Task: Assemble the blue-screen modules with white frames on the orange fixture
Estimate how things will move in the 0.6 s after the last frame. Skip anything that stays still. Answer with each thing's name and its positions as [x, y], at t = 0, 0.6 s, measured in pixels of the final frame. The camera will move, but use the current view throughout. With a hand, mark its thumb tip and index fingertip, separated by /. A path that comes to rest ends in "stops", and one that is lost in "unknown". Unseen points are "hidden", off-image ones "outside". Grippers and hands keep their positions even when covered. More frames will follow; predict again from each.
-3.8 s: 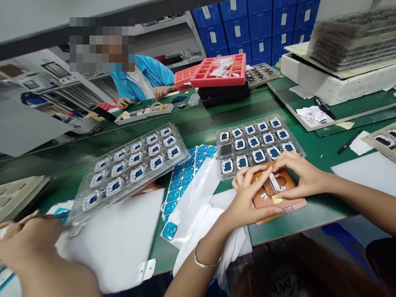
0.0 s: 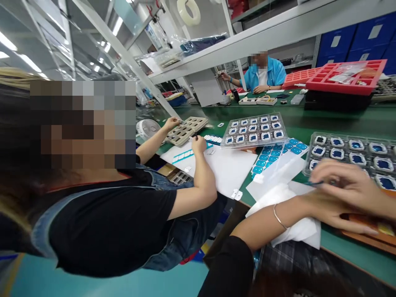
blue adhesive film piece: [317, 183] [373, 203]
left hand: [343, 188]/[338, 188] [350, 202]/[364, 202]
right hand: [317, 184]/[313, 188] [393, 213]/[377, 215]

